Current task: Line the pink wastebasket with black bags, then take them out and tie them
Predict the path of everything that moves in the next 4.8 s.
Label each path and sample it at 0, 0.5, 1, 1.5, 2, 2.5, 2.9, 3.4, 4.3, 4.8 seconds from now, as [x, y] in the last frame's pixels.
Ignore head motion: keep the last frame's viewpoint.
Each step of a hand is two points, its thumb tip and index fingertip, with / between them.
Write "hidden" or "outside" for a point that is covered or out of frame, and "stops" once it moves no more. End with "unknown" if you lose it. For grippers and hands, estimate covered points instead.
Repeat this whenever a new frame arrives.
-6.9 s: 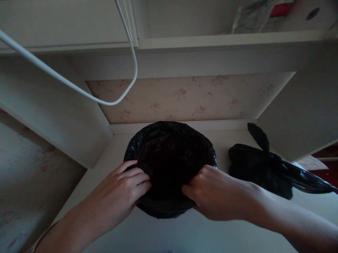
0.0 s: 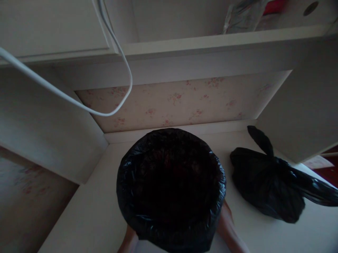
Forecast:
pink plastic wastebasket: [171, 187] [175, 188] [180, 188] [186, 187] [220, 176] [220, 176] [220, 176] [220, 176] [223, 186] [209, 171]
black trash bag: [171, 189] [175, 190] [180, 191] [191, 190] [196, 185] [196, 171] [184, 164] [166, 157] [135, 172] [128, 175]

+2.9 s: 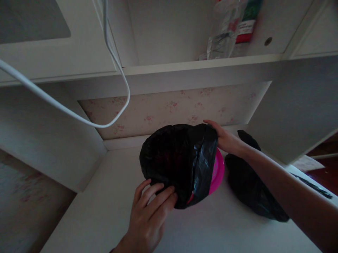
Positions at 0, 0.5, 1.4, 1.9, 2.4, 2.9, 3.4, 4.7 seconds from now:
pink plastic wastebasket: [210, 172] [210, 172] [213, 184] [198, 171] stops
black trash bag: [178, 164] [163, 159] [133, 177] [127, 181] [129, 193] [130, 192] [131, 195] [121, 198]
left hand: [164, 200]/[178, 198] [121, 170]/[129, 159] unknown
right hand: [205, 136]/[202, 121] [188, 130]/[191, 106] [239, 182]/[235, 190] unknown

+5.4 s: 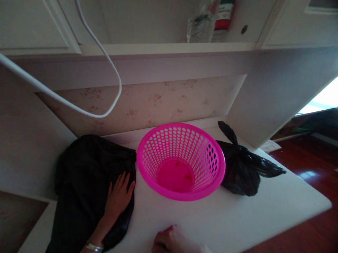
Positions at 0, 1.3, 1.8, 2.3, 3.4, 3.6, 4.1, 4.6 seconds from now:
black trash bag: [240, 167] [239, 166] [224, 145] [200, 111] [176, 167] [176, 168] [170, 166] [167, 178]
left hand: [132, 183]/[129, 173] [131, 184]/[132, 177] [131, 184]/[132, 177] [131, 184]/[132, 177] [167, 158]/[167, 152] [170, 156]/[169, 147] [147, 158]/[149, 166] [156, 174]/[162, 169]
right hand: [155, 250]/outside [230, 139]/[236, 144] unknown

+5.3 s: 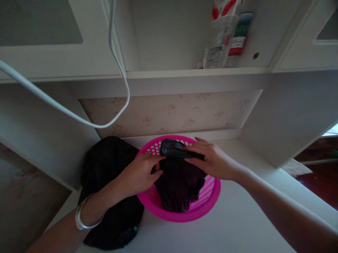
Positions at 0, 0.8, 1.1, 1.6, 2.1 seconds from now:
black trash bag: [178, 179] [179, 174] [177, 174] [184, 192] [181, 205]
left hand: [162, 171]/[169, 163] [143, 179]/[148, 165] [125, 177]/[139, 164] [149, 221]/[158, 217] outside

